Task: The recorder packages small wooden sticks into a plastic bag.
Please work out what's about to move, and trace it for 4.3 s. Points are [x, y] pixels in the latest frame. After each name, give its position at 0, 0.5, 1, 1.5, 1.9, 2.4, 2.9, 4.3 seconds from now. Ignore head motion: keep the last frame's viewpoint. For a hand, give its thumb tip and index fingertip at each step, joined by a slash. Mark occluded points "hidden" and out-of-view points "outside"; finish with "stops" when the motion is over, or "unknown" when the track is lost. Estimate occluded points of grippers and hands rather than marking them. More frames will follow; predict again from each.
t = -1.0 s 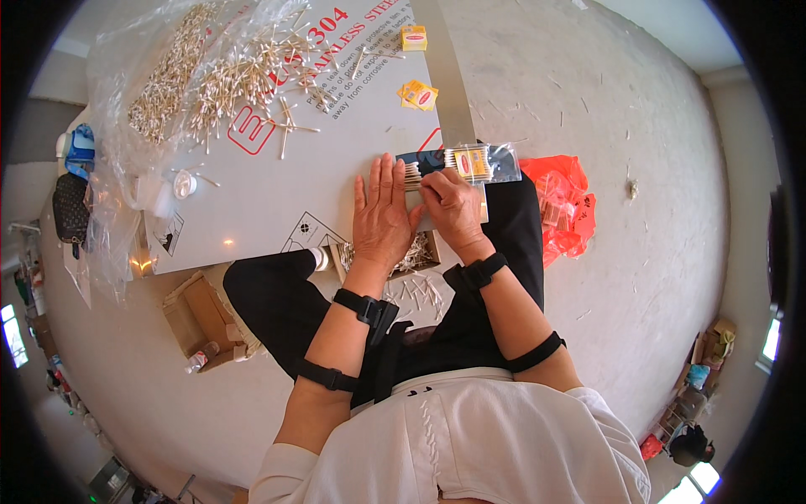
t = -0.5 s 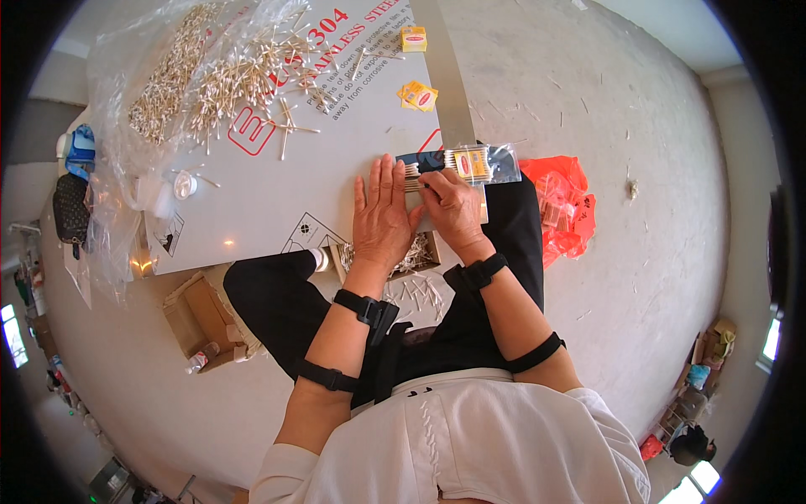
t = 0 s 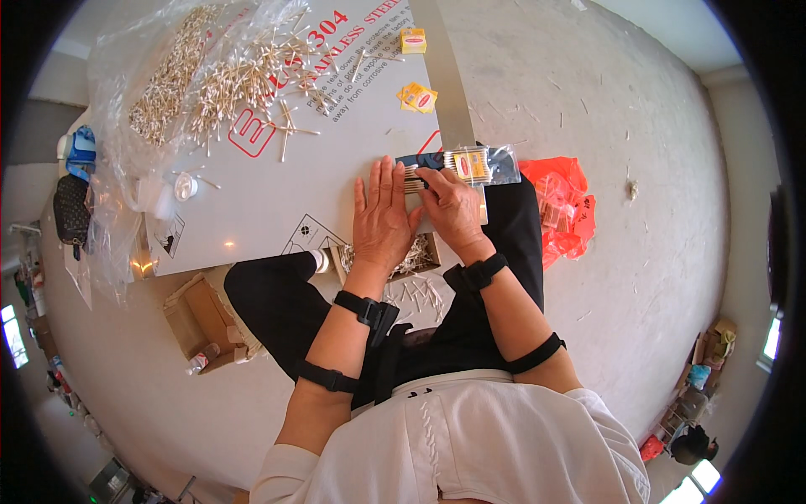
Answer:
row of wooden cotton swabs: [413, 179] [409, 179] [395, 181] [395, 181] [395, 181] [395, 181] [395, 181] [403, 183]
small bunch of wooden cotton swabs: [291, 130] [291, 130] [291, 130] [322, 148] [342, 150] [342, 150] [361, 146] hidden
left hand: [418, 207]/[397, 165] [414, 206]/[394, 163] [321, 163]/[299, 143] [305, 168]/[304, 164] [319, 148]/[308, 135] [313, 128]/[314, 125] [349, 154]/[345, 150] [375, 166]/[376, 151]
right hand: [425, 191]/[420, 175] [422, 189]/[418, 177] [428, 194]/[432, 178] [429, 191]/[432, 181] stops

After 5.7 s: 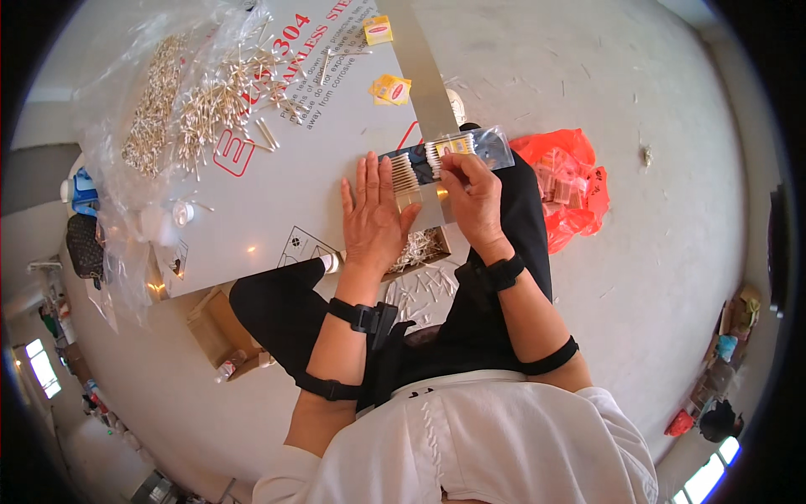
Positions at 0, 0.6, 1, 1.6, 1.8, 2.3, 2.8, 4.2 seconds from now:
clear plastic bag with yellow label: [469, 151] [467, 153] [463, 154] [457, 157] [456, 157] [451, 155] [466, 153] [462, 149]
row of wooden cotton swabs: [401, 174] [401, 173] [408, 168] [427, 161] [431, 160] [429, 157] [423, 160] hidden
left hand: [414, 204]/[383, 159] [416, 203]/[382, 158] [420, 200]/[389, 154] [445, 187]/[414, 145] [447, 190]/[421, 144] [442, 183]/[418, 137] [428, 175]/[401, 134] [424, 143]/[411, 122]
right hand: [446, 171]/[446, 161] [437, 182]/[452, 130] [434, 182]/[454, 129] [433, 189]/[452, 130] [434, 189]/[453, 131] [454, 183]/[452, 133] [494, 159]/[520, 138] [475, 141]/[462, 127]

